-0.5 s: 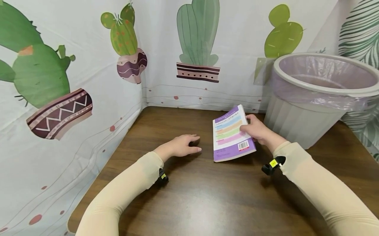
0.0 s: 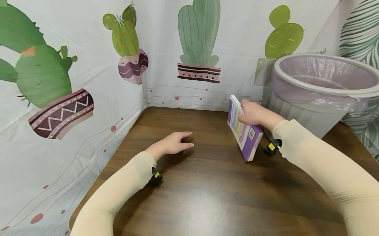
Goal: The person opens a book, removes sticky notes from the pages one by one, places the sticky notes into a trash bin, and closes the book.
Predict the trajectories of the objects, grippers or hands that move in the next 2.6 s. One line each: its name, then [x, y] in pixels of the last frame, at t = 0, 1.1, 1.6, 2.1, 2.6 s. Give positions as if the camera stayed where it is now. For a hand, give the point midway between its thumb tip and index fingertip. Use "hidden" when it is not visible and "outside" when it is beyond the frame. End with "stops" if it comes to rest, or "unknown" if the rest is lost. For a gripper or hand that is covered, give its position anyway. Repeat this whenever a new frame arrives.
purple paperback book: [243, 130] [218, 141] [215, 140] stops
left hand: [189, 138] [174, 131] stops
right hand: [237, 113] [199, 135] [195, 138] [193, 139] [192, 135]

